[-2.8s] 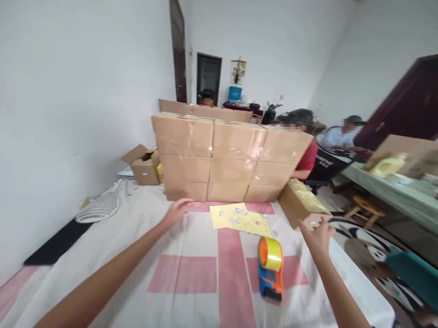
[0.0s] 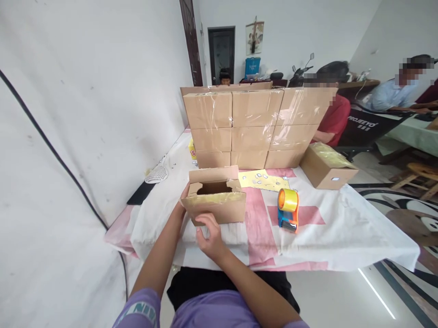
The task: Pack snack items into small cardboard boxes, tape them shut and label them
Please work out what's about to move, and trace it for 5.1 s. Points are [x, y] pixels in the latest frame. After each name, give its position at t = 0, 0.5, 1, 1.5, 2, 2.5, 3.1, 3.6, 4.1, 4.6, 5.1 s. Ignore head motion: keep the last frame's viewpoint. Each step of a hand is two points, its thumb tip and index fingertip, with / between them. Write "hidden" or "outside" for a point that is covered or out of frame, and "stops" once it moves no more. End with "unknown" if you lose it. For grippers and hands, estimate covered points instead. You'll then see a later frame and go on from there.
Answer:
small cardboard box: [216, 199] [217, 202] [218, 205] [226, 211] [224, 210] [227, 215] [227, 211] [228, 208] [227, 209] [231, 208] [230, 204]
Su-per Meal snack packet: hidden hidden [235, 171] [227, 163] [227, 182] [211, 191] [215, 199] [228, 194] [225, 207] [238, 201] [245, 210]

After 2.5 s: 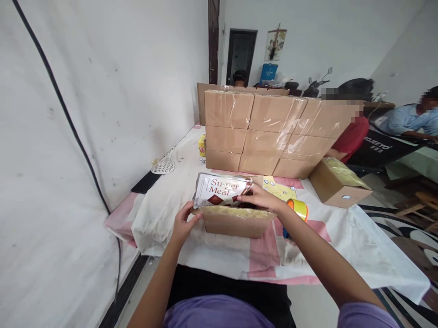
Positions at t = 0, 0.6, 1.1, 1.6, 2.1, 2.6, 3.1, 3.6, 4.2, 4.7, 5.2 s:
small cardboard box: [234, 217] [234, 213] [236, 210] [236, 211] [241, 210] [241, 206] [237, 207] [241, 204] [244, 207] [242, 208] [240, 199]
Su-per Meal snack packet: [222, 190] [225, 199] [239, 196] [235, 209] [247, 205] [253, 215] [241, 213] hidden hidden hidden hidden
left hand: [200, 213]/[197, 205] [199, 212]/[198, 204] [199, 211]/[203, 206] [205, 199]/[206, 197] [236, 201]/[239, 201] [246, 218]/[249, 211] [203, 204]/[203, 189] [216, 211]/[216, 194] [231, 212]/[238, 205] [240, 220]/[240, 203] [237, 206]/[237, 190]
right hand: [237, 197]/[231, 190] [244, 208]/[237, 203] [257, 202]/[259, 206] [252, 206]/[247, 213] [286, 206]/[278, 208] [288, 206]/[283, 202] [283, 221]/[264, 207] [280, 215]/[261, 210] [275, 208]/[260, 205] [274, 207]/[257, 208] [312, 216]/[318, 214]

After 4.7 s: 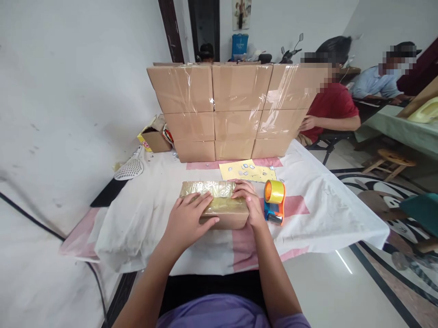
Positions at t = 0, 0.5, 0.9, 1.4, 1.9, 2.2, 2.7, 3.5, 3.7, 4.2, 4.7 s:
small cardboard box: [214, 203] [213, 192] [214, 186] [211, 186] stops
orange and blue tape dispenser: [274, 201] [274, 201] [271, 203] [264, 212] [274, 199] [267, 230] [273, 211] [279, 190] stops
strip of clear tape: hidden hidden hidden hidden [252, 239] [231, 224] [198, 202] [227, 180] [220, 177] [222, 169] [219, 171]
left hand: [215, 216]/[213, 197] [212, 200]/[209, 183] [213, 189]/[211, 173] [253, 220]/[257, 224] [252, 230]/[253, 239] [247, 242]/[248, 252] [198, 200]/[199, 197] [223, 186]/[218, 179] [212, 187]/[204, 179] [216, 182]/[215, 164] [221, 189]/[226, 182]
right hand: [247, 196]/[231, 199] [289, 195]/[296, 191] [267, 199]/[262, 199] [273, 208]/[253, 210] [292, 190]/[272, 195] [296, 212]/[266, 218] unknown

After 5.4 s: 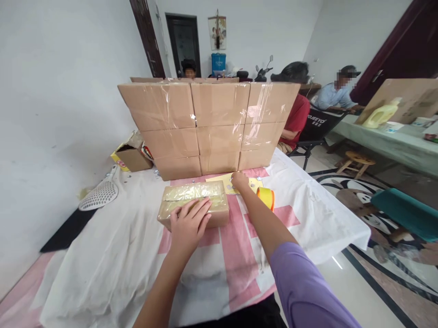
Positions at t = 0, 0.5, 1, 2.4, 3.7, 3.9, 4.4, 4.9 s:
small cardboard box: [194, 204] [194, 209] [196, 210] [192, 205] [209, 201] stops
small white label: hidden hidden hidden [220, 210] [227, 221] [227, 218] [236, 208] [247, 203]
small blue-edged label: hidden hidden hidden [217, 211] [223, 224] [222, 223] [223, 224] [225, 195]
left hand: [207, 214]/[211, 203] [207, 216]/[212, 203] [208, 215]/[212, 202] [195, 219]/[200, 209] [222, 219]/[222, 226] stops
right hand: [230, 179]/[233, 177] [229, 180]/[232, 177] [228, 181]/[231, 178] [222, 211]/[221, 202] [229, 215]/[231, 208] [226, 221]/[227, 215] [239, 207]/[236, 211] [251, 200]/[247, 206]

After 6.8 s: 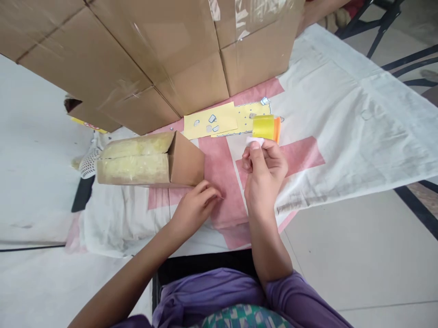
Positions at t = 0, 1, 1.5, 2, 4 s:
small white label: [255, 142] [228, 143] [190, 164] [191, 163] hidden
small blue-edged label: [220, 198] [223, 126] [223, 126] [223, 126] hidden
left hand: [218, 195]/[222, 198] [145, 114]/[144, 116] [121, 138]/[129, 149] [122, 139]/[132, 149] unknown
right hand: [255, 141]/[252, 151] [229, 149]/[224, 147] [195, 170]/[183, 166] [200, 174]/[186, 163] unknown

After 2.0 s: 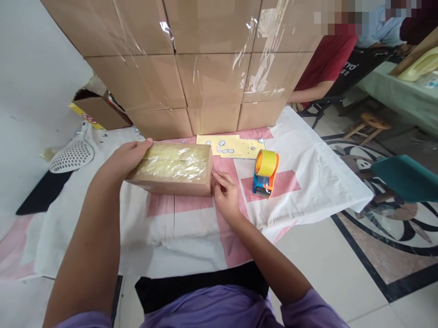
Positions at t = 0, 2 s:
small cardboard box: [172, 169] [381, 199]
left hand: [152, 141]/[149, 151] [362, 120]/[337, 125]
right hand: [218, 184]/[209, 172] [332, 247]/outside

